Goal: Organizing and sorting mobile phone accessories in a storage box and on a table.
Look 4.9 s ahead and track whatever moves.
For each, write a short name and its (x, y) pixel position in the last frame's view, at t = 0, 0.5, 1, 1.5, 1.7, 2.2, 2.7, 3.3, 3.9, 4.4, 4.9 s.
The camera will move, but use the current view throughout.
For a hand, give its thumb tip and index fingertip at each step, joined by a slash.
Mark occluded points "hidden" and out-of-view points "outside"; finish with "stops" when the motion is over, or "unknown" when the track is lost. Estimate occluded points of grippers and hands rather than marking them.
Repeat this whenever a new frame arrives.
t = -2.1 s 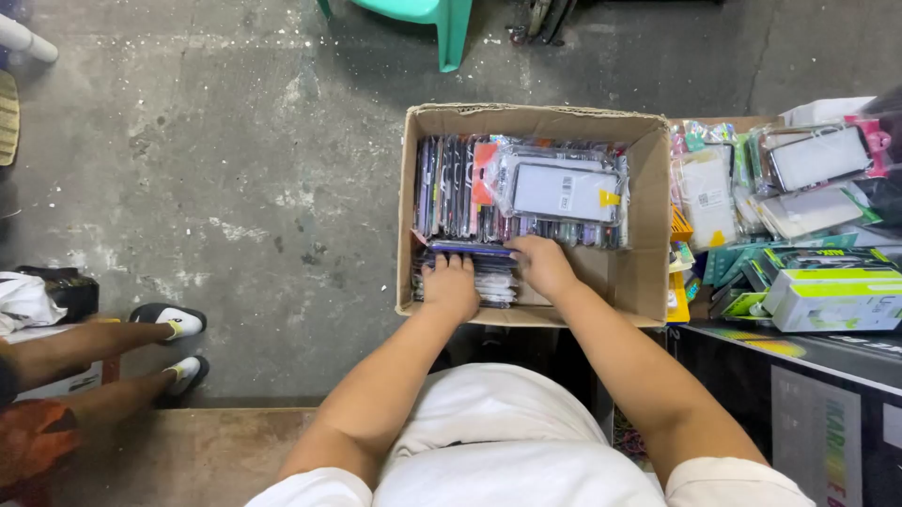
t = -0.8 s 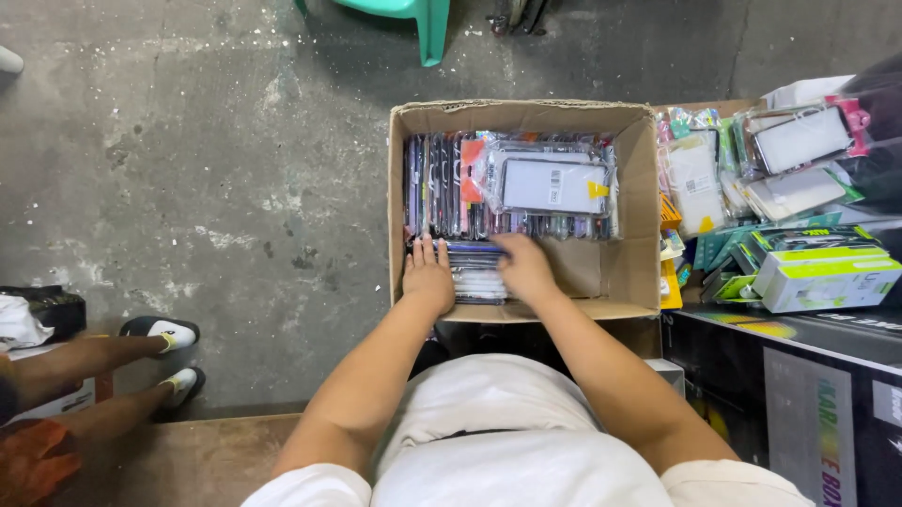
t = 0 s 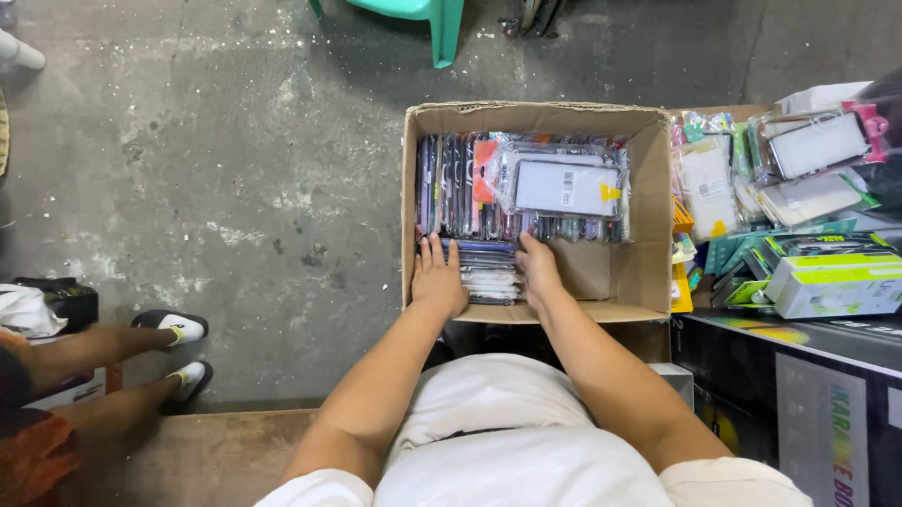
black phone case with orange hang tag: (561, 187) (561, 187) (561, 187) (561, 187) (561, 187) (554, 180) (558, 159) (523, 224) (482, 238) (530, 235) (558, 235)
red phone case in plastic sleeve: hidden hidden hidden hidden hidden hidden (572, 151) (584, 204) (547, 286) (586, 289) (586, 289)
dark gray phone case in plastic sleeve: hidden hidden hidden hidden hidden hidden (552, 178) (523, 232) (481, 247) (525, 245) (518, 256)
left hand: (463, 288)/(449, 239) (465, 286)/(449, 237) (464, 285)/(450, 235) (468, 285)/(452, 235) (469, 286)/(451, 235) (481, 279)/(462, 238) (533, 232)/(509, 205) (530, 212)/(473, 193) (484, 234)/(440, 209) (544, 240)/(485, 204) (524, 240)/(472, 214)
right hand: (526, 231)/(514, 237) (531, 223)/(519, 244) (528, 229)/(516, 248) (518, 232)/(508, 249) (515, 249)/(527, 231) (571, 195)/(542, 141) (580, 200)/(578, 124) (594, 230)/(588, 222) (561, 303)/(549, 285) (547, 270)/(531, 221) (592, 259)/(581, 243)

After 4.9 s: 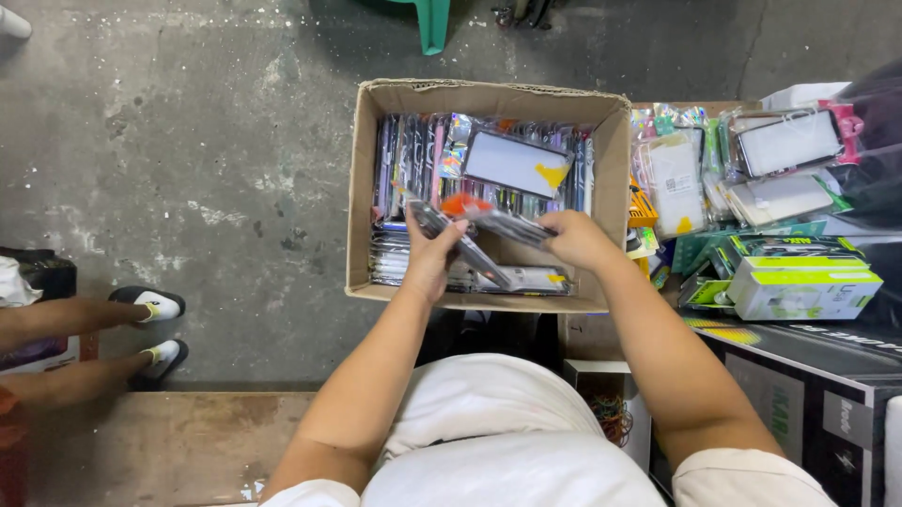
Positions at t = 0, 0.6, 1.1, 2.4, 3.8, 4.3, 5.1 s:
black phone case with orange hang tag: (507, 224) (510, 275) (525, 274) hidden hidden hidden hidden
dark gray phone case in plastic sleeve: (457, 242) (455, 232) (510, 228) (517, 263) (517, 263) hidden hidden
black-rimmed case with holographic tag and large yellow sticker: (513, 163) (513, 163) (513, 163) (513, 163) (511, 239) (512, 239) (507, 263)
left hand: (462, 226)/(418, 199) (449, 214)/(404, 194) (523, 224)/(493, 212) (529, 302)/(483, 297) (482, 290)/(482, 282) (478, 277)/(478, 277) (481, 276)/(493, 262)
right hand: (540, 250)/(531, 234) (520, 275)/(518, 265) (517, 254)/(512, 224) (530, 271)/(519, 248) (547, 257)/(523, 235) (532, 270)/(516, 246) (529, 273)/(513, 244)

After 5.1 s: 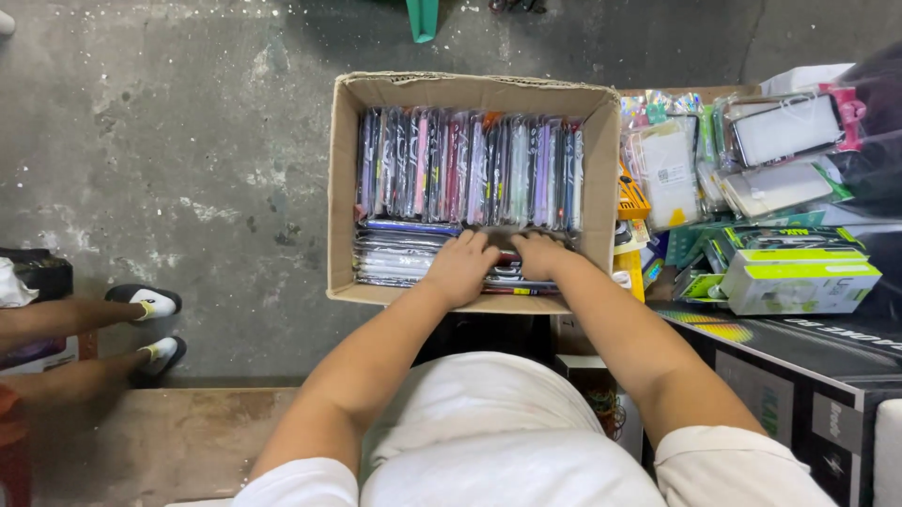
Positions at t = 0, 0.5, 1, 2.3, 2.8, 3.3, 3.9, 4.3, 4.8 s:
black-rimmed case with holographic tag and large yellow sticker: (507, 258) (526, 257) stops
clear phone case with teal hang tag: (667, 175) (667, 175) (667, 175) (647, 156) (642, 164) (578, 139) (462, 189) stops
black-rimmed phone case with holographic tag: hidden hidden hidden hidden hidden (696, 126) (658, 135) (645, 138) (658, 137)
left hand: (480, 273)/(492, 259) (518, 293)/(497, 247) (527, 289)/(516, 251) (525, 283)/(519, 247) stops
right hand: (530, 267)/(513, 238) (535, 254)/(521, 227) (664, 211)/(656, 219) (643, 189)/(642, 208) (644, 192)/(651, 198) (640, 178)/(671, 148) (653, 155)/(697, 143) (632, 165)/(674, 161) (655, 163)/(695, 149)

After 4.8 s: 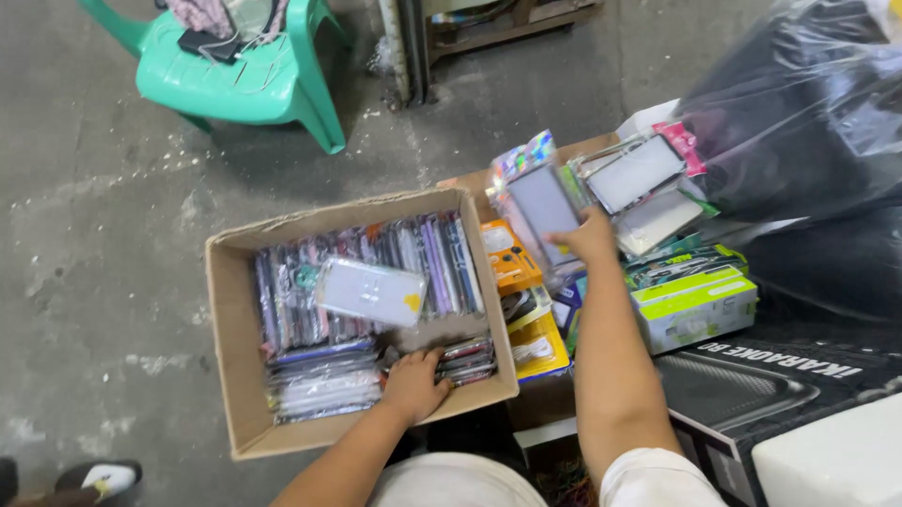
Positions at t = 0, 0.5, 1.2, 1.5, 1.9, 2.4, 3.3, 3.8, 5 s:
black-rimmed phone case with holographic tag: (544, 214) (390, 293) (366, 282) (419, 373) (416, 365) (403, 373) (428, 363) (431, 362) hidden
pink phone case with pink hang tag: hidden (398, 313) (392, 293) (390, 284) (390, 284) (390, 284) (390, 284) (390, 274) (423, 353)
left hand: (449, 382)/(439, 349) (449, 389)/(436, 358) (449, 402)/(425, 367) (449, 415)/(427, 395) (448, 414)/(430, 382) (445, 413)/(427, 383) (435, 410)/(414, 367) (434, 410)/(417, 373) (433, 405)/(416, 376)
right hand: (546, 239)/(580, 217) (416, 321)/(411, 271) (391, 308)/(385, 269) (445, 401)/(424, 366) (429, 382)/(408, 368) (422, 370)/(398, 368) (432, 376)/(427, 359) (400, 314)/(405, 272) (448, 361)/(427, 348)

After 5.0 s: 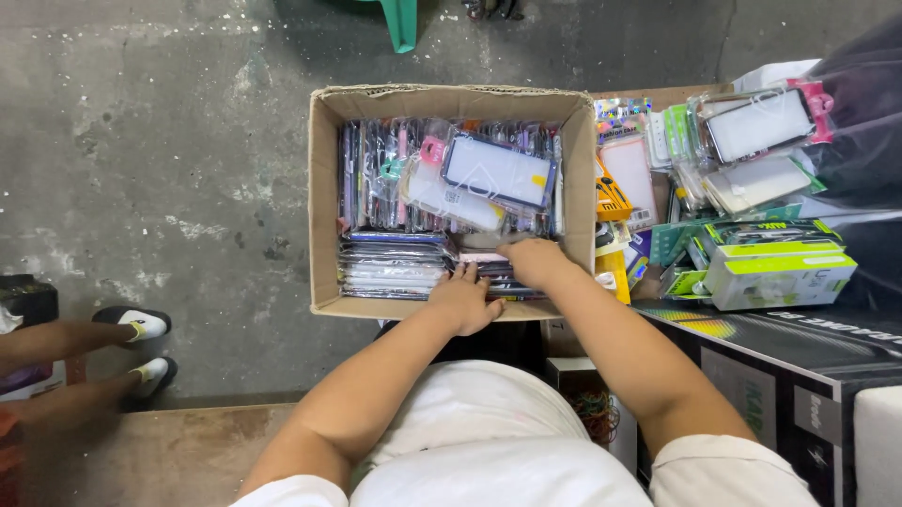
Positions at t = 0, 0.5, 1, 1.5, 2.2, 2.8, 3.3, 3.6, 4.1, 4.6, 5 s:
blue-rimmed phone case in plastic sleeve: (498, 172) (498, 172) (496, 170) (491, 254) (495, 253) (505, 251) hidden hidden hidden hidden hidden
mauve phone case with pink hang tag: hidden hidden hidden (492, 173) (492, 173) (485, 172) (490, 257) (488, 247) (486, 248) (488, 247) (494, 245)
left hand: (503, 302)/(484, 275) (502, 304)/(487, 271) (503, 302)/(488, 272) (505, 302)/(488, 282) (494, 301)/(477, 268) (499, 301)/(483, 268) (500, 302)/(483, 276) (501, 299)/(482, 273) (496, 297)/(483, 280) (491, 295)/(476, 248) (490, 298)/(471, 245)
right hand: (519, 266)/(498, 253) (510, 271)/(504, 254) (503, 205)/(508, 154) (529, 268)/(504, 245) (507, 267)/(494, 244) (497, 210)/(496, 156) (533, 273)/(499, 245) (522, 269)/(500, 242) (518, 259)/(503, 245) (517, 263)/(499, 243) (523, 277)/(509, 242)

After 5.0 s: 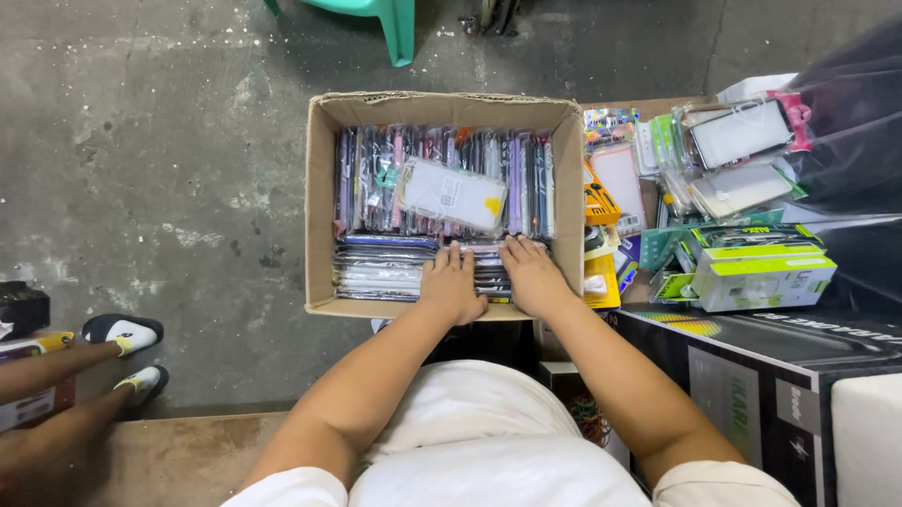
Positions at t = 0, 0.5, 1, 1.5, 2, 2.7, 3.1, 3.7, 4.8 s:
clear phone case with teal hang tag: (452, 194) (445, 194) (451, 197) (469, 244) (477, 242) (473, 245) (479, 245) (493, 244) (491, 240)
left hand: (484, 300)/(465, 248) (474, 298)/(463, 247) (477, 295)/(469, 246) (473, 297)/(472, 250) (475, 296)/(475, 250) (467, 294)/(477, 259) (467, 295)/(477, 255) (473, 287)/(473, 249) (457, 284)/(472, 243)
right hand: (516, 279)/(502, 245) (487, 234)/(482, 207) (499, 220)/(481, 200) (514, 255)/(491, 238) (522, 258)/(503, 241) (518, 256)/(508, 250) (521, 252)/(514, 251) (530, 268)/(518, 241) (521, 289)/(523, 243)

